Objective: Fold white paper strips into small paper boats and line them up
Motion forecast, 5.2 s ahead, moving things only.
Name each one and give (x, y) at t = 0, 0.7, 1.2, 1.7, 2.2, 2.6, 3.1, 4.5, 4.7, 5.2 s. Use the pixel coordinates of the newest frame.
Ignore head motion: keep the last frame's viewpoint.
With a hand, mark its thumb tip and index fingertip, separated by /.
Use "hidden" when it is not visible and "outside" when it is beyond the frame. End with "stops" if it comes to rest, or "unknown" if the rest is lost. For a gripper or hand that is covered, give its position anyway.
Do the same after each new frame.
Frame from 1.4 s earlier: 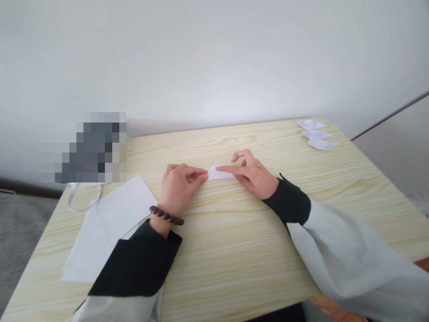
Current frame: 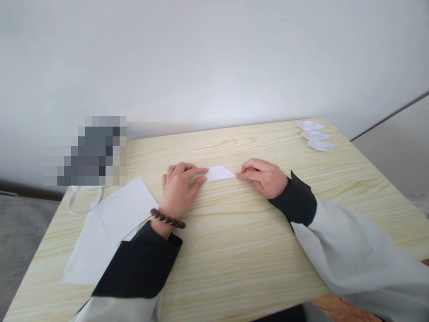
folded white paper piece: (220, 174) (213, 171) (217, 175) (217, 173) (210, 174) (214, 174) (214, 178) (207, 180) (208, 180) (211, 178)
left hand: (204, 176)/(207, 171) (209, 178)/(202, 159) (214, 179)/(212, 177) (209, 182)/(210, 176) (212, 179)/(209, 170) (207, 174)/(207, 175) (208, 179)/(214, 178) (216, 179)/(220, 177) (214, 180)/(221, 177) (211, 181)/(219, 174)
right hand: (251, 174)/(236, 178) (219, 177)/(221, 170) (221, 178)/(225, 175) (228, 172)/(225, 169) (223, 174)/(224, 172) (229, 170)/(226, 172) (226, 176)/(222, 170) (226, 175)/(223, 174) (226, 175)/(224, 177) (228, 173)/(222, 174)

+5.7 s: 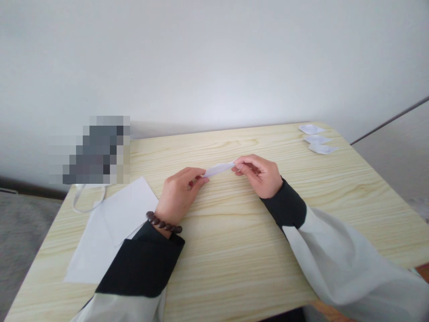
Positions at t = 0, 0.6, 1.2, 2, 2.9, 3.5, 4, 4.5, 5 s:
folded white paper piece: (219, 169) (219, 168) (215, 182) (212, 181) (212, 176) (218, 169) (214, 189) (212, 200) (205, 208)
left hand: (206, 178)/(207, 175) (210, 179)/(208, 169) (223, 187)/(220, 180) (218, 184)/(216, 182) (215, 180)/(212, 175) (212, 179)/(206, 165) (219, 192)/(217, 197) (223, 191)/(225, 191) (222, 190)/(223, 199)
right hand: (238, 166)/(235, 165) (237, 168)/(240, 163) (232, 177)/(230, 176) (233, 177)/(232, 171) (234, 171)/(234, 172) (238, 166)/(239, 165) (231, 176)/(232, 174) (227, 185)/(227, 184) (229, 193)/(224, 196)

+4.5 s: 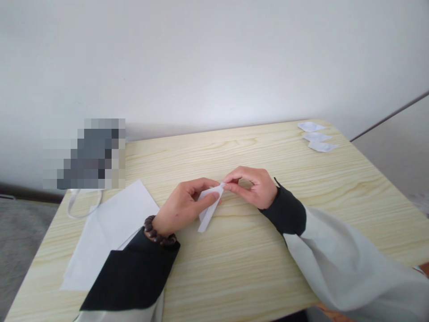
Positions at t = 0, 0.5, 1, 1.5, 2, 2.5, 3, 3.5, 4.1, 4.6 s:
folded white paper piece: (210, 202) (202, 211) (203, 197) (207, 199) (221, 191) (209, 179) (212, 191) (216, 183) (213, 184) (214, 195)
left hand: (221, 193)/(223, 193) (220, 192)/(221, 201) (220, 191)/(219, 197) (223, 196)/(223, 201) (211, 187)/(224, 186) (217, 187)/(219, 185) (220, 190)/(219, 178) (216, 188)/(220, 184) (216, 187)/(216, 187) (224, 189)/(222, 182)
right hand: (225, 187)/(224, 185) (227, 195)/(221, 198) (223, 195)/(224, 195) (228, 198)/(230, 203) (241, 172)/(242, 180) (231, 178)/(232, 183) (230, 177)/(229, 181) (229, 177)/(226, 181) (229, 178)/(225, 178) (232, 181)/(228, 178)

